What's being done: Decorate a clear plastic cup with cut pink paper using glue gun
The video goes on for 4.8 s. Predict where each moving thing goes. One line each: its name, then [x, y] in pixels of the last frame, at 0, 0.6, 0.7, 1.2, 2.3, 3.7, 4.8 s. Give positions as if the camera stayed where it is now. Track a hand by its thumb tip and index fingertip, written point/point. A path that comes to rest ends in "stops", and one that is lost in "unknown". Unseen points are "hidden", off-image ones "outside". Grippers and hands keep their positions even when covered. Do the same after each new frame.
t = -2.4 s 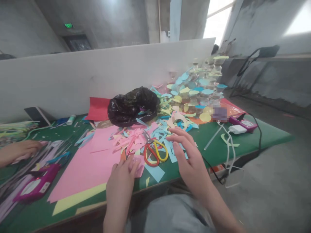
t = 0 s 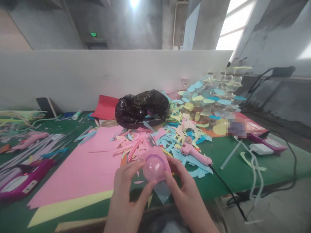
clear plastic cup with pink paper base: [155, 167] [162, 165] [162, 165] [151, 174] [124, 158] [125, 160] [124, 166]
red and yellow scissors: [154, 144] [154, 144] [154, 144] [154, 144] [159, 148] [161, 176] [163, 181]
left hand: [148, 178]/[142, 164] [154, 179]/[155, 172] [152, 178]/[152, 170] [152, 179]/[140, 155] [129, 161]/[120, 159] [125, 160]/[121, 159] [125, 171]/[120, 164]
right hand: [164, 170]/[161, 159] [159, 177]/[159, 160] [158, 175]/[159, 160] [151, 190]/[151, 166] [161, 151]/[162, 148] [156, 203]/[165, 178] [154, 201]/[166, 183]

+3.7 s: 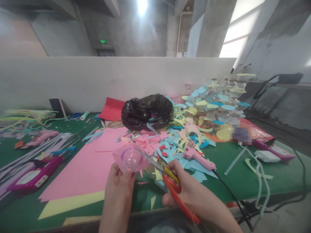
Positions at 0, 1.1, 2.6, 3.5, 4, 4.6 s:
clear plastic cup with pink paper base: [131, 159] [131, 164] [134, 168] [135, 168] [138, 168] [142, 168]
red and yellow scissors: [166, 175] [168, 180] [169, 182] [173, 180] [172, 180] [182, 181]
left hand: [132, 159]/[127, 158] [132, 168]/[127, 162] stops
right hand: [160, 202]/[169, 178] [158, 200]/[170, 184] [162, 203]/[171, 187] [161, 202]/[174, 184] [162, 210]/[172, 184] [169, 204]/[180, 186]

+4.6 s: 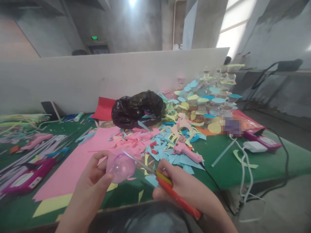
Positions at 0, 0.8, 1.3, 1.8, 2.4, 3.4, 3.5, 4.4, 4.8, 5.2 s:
clear plastic cup with pink paper base: [122, 167] [116, 161] [115, 169] [119, 161] [117, 156] [113, 157] [113, 157] [118, 156] [118, 160] [117, 159]
red and yellow scissors: [159, 177] [155, 177] [154, 183] [153, 178] [152, 175] [152, 175] [151, 176] [151, 177] [152, 178] [154, 179]
left hand: [119, 167]/[111, 154] [106, 163]/[106, 150] [106, 167]/[104, 152] [113, 160]/[108, 148] [110, 157]/[108, 150] [106, 155]/[104, 146] [105, 155]/[103, 147] [110, 158]/[109, 148] [109, 159]/[107, 148] [109, 161]/[106, 148]
right hand: [148, 199]/[162, 181] [142, 198]/[159, 182] [140, 202]/[157, 188] [139, 188]/[155, 183] [139, 191]/[155, 180] [140, 190]/[154, 179] [139, 193]/[154, 178] [137, 185]/[152, 179] [139, 193]/[154, 182] [143, 193]/[156, 183]

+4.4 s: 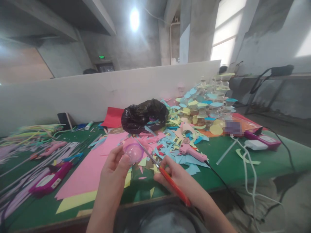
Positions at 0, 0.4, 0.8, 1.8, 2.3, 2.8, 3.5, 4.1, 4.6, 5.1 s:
clear plastic cup with pink paper base: [133, 152] [133, 156] [132, 154] [133, 156] [133, 158] [134, 153] [136, 154] [137, 155] [131, 155] [134, 161]
right hand: [151, 176]/[163, 173] [153, 182]/[164, 175] [156, 183]/[167, 176] [155, 187]/[165, 175] [154, 186]/[166, 174] [154, 177]/[167, 172] [156, 179]/[168, 173] [160, 179]/[168, 173] [158, 180]/[169, 173] [159, 182]/[170, 173]

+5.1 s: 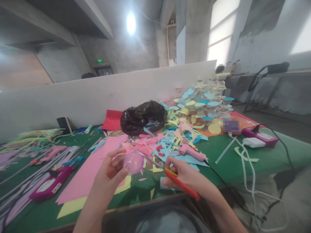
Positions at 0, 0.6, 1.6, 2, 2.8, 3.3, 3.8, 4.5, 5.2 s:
clear plastic cup with pink paper base: [133, 162] [136, 160] [138, 158] stops
red and yellow scissors: [167, 171] [165, 163] [163, 164] [162, 164] [168, 159] [168, 157] [169, 157] [169, 158] [168, 160]
pink paper offcut: hidden [142, 153] [143, 148] [142, 148] [142, 131] [152, 129] [157, 130] [159, 134] hidden
left hand: [131, 162]/[125, 151] [137, 157]/[136, 154] [144, 154]/[144, 152] [141, 150]/[141, 155] [140, 130]/[140, 130] [152, 129]/[153, 131] [157, 127]/[155, 131] [157, 130]/[157, 133] [141, 156]/[141, 157]
right hand: [158, 183]/[169, 174] [159, 168]/[169, 163] [158, 175]/[168, 161] [157, 172]/[165, 160] [164, 159]/[173, 155] [163, 159]/[173, 156] [163, 159]/[173, 156] [164, 158]/[173, 155] [164, 161]/[172, 156]

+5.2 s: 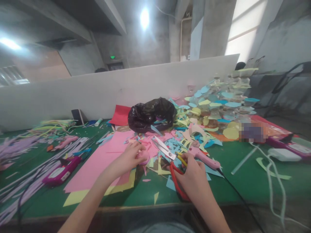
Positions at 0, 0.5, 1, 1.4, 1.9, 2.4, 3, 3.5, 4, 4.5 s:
clear plastic cup with pink paper base: [144, 157] [151, 160] [152, 161] [153, 160] [152, 160] [151, 157] [158, 162] [161, 164] stops
red and yellow scissors: [175, 162] [167, 155] [168, 142] stops
pink glue gun: [204, 158] [204, 158] [204, 158] [198, 152] [199, 151] [209, 144] [213, 143] [205, 147] [189, 154] [183, 159]
left hand: [146, 155]/[147, 155] [151, 159]/[152, 156] [150, 160]/[151, 154] [151, 162]/[152, 155] [152, 162]/[152, 155] [151, 159]/[149, 151] [155, 165]/[156, 156] [159, 165]/[163, 158] [157, 169]/[153, 162] [159, 170]/[156, 167]
right hand: [170, 163]/[180, 158] [169, 158]/[175, 152] [180, 141]/[177, 137] [197, 156]/[202, 149] [204, 157]/[205, 154] [209, 152]/[208, 152] [205, 149]/[206, 159] [199, 153]/[200, 169] [185, 164]/[192, 176] [180, 170]/[189, 180]

